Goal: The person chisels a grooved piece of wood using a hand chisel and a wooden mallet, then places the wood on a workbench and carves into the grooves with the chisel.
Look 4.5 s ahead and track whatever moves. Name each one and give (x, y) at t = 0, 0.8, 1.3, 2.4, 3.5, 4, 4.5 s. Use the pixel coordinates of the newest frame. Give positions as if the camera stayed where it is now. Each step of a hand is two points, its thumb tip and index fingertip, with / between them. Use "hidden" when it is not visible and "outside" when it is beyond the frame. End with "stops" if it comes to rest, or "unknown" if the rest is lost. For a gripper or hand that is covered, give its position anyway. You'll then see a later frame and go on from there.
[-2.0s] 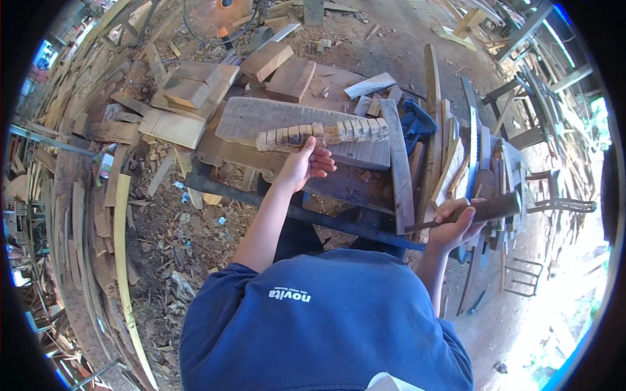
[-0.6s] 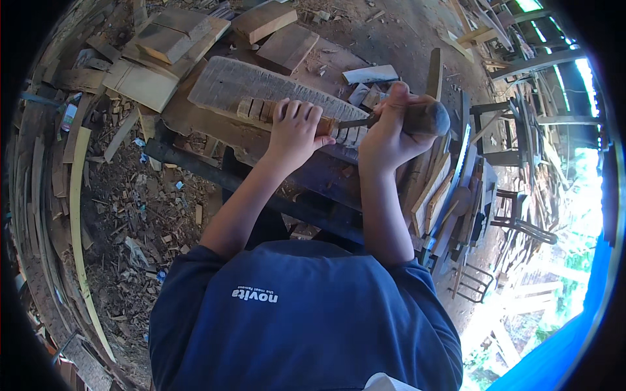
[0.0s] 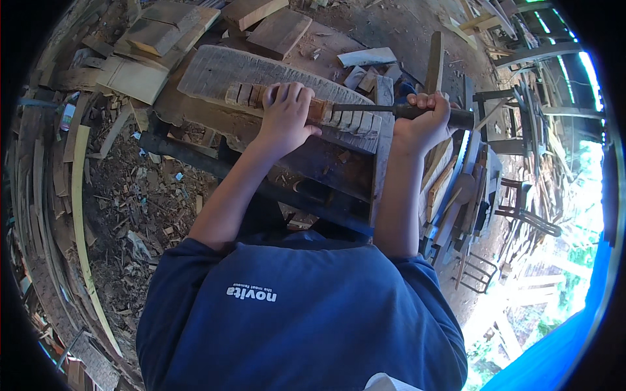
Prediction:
wooden-handled chisel: (403, 111) (383, 123) (405, 128) (403, 97) (403, 136) (395, 125) (399, 123)
left hand: (316, 131)/(311, 94) (328, 126)/(326, 99) (322, 124)/(325, 102) (326, 130)/(317, 100) (321, 125)/(319, 104) (322, 124)/(319, 98) (323, 128)/(317, 99)
right hand: (435, 94)/(448, 104) (422, 121)/(421, 128) (449, 127)/(445, 134) (436, 67)/(447, 78) (450, 133)/(448, 139) (428, 100)/(438, 112) (435, 102)/(447, 113)

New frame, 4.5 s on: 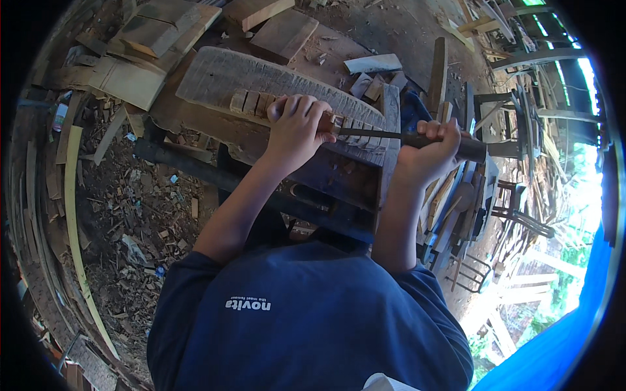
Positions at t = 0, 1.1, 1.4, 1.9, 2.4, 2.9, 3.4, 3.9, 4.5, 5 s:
wooden-handled chisel: (411, 140) (425, 149) (410, 135) (395, 145) (402, 142) (407, 139) (394, 136) (411, 125) (396, 115) (396, 122)
left hand: (331, 138)/(327, 109) (326, 141)/(320, 113) (326, 138)/(325, 108) (327, 136)/(328, 109) (328, 140)/(329, 111) (322, 136)/(325, 107) (325, 136)/(330, 117) (334, 134)/(329, 115) (335, 139)/(326, 121) (346, 140)/(342, 105)
right hand: (449, 121)/(459, 131) (464, 142)/(467, 153) (430, 105)/(443, 119) (423, 117)/(440, 134) (435, 133)/(449, 143) (443, 130)/(447, 141) (434, 134)/(436, 143) (460, 118)/(466, 123) (413, 88)/(437, 84) (421, 106)/(446, 106)

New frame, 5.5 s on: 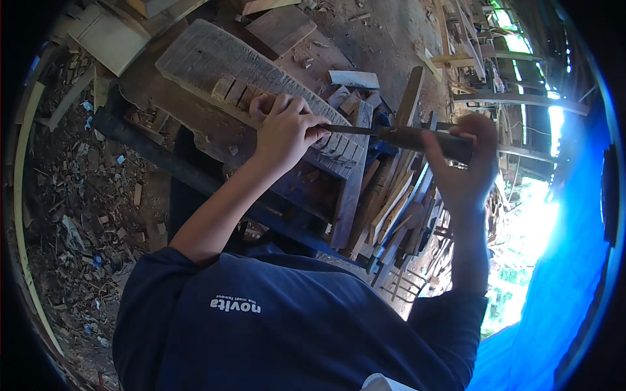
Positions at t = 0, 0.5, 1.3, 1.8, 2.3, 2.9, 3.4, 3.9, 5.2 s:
wooden-handled chisel: (396, 136) (386, 136) (383, 173) (382, 160) (372, 131) (377, 138) (382, 162) (360, 170) (336, 178)
left hand: (322, 131)/(323, 121) (307, 128)/(308, 111) (296, 96)/(292, 88) (290, 84)/(278, 93) (290, 90)/(281, 96) (289, 93)/(279, 100) (291, 88)/(281, 97) (290, 82)/(279, 89) (285, 86)/(276, 92)
right hand: (428, 132)/(457, 114) (426, 159)/(397, 136) (398, 202)/(397, 171) (407, 186)/(397, 154) (407, 154)/(389, 124) (425, 163)/(401, 126) (414, 191)/(402, 162) (377, 197)/(379, 173) (349, 203)/(351, 187)

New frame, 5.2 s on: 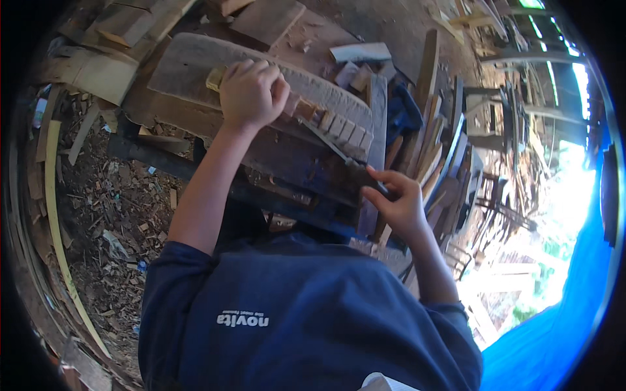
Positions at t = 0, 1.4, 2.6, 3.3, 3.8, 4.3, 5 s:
wooden-handled chisel: (352, 164) (379, 133) (384, 160) (379, 150) (379, 148) (370, 172) (368, 172)
right hand: (368, 191)/(370, 172) (399, 149)/(393, 133) (404, 185)/(406, 167) (401, 172)/(397, 148) (404, 170)/(401, 151) (389, 197)/(392, 186) (389, 210)/(383, 189)

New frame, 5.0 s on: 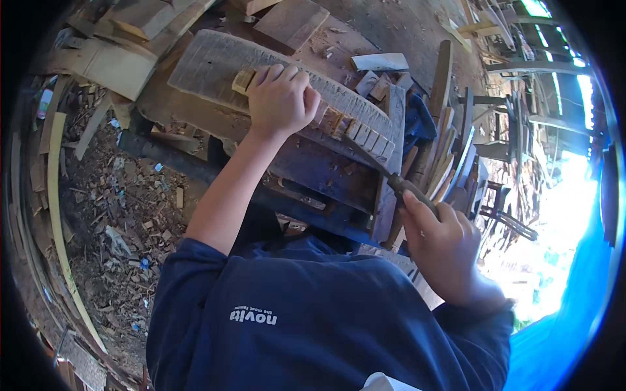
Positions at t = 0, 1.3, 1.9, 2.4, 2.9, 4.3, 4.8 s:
wooden-handled chisel: (393, 181) (366, 165) (410, 187) (431, 177) (435, 163) (406, 166) (425, 167)
left hand: (308, 86)/(302, 90) (303, 86)/(297, 90) (299, 84)/(293, 89) (298, 83)/(292, 88) (299, 84)/(293, 89) (292, 89)/(290, 95) (295, 89)/(291, 94)
right hand: (411, 217)/(408, 197) (353, 204)/(358, 190) (415, 214)/(423, 202) (446, 193)/(454, 192) (446, 178)/(457, 181) (414, 177)/(418, 179) (436, 181)/(450, 184)

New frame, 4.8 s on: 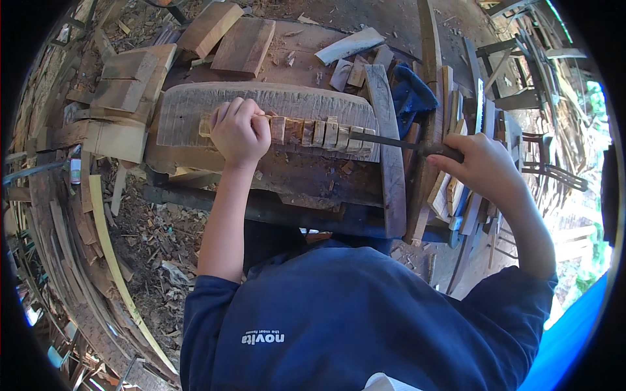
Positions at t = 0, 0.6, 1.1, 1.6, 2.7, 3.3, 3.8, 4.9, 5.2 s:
wooden-handled chisel: (418, 148) (405, 133) (402, 155) (418, 153) (411, 149) (421, 154) (402, 176) (391, 213) (426, 206)
left hand: (256, 113)/(256, 119) (259, 114)/(257, 121) (254, 114)/(253, 121) (251, 113)/(251, 119) (261, 111)/(259, 118) (257, 112)/(258, 118) (254, 114)/(255, 118) (317, 145)/(312, 139) (303, 138)/(299, 137)
right hand: (433, 161)/(456, 159) (416, 150)/(448, 140) (411, 164)/(427, 162) (428, 163)/(448, 163) (415, 166)/(449, 158) (428, 166)/(442, 159) (407, 173)/(414, 196) (400, 250)/(407, 221) (439, 224)/(446, 213)

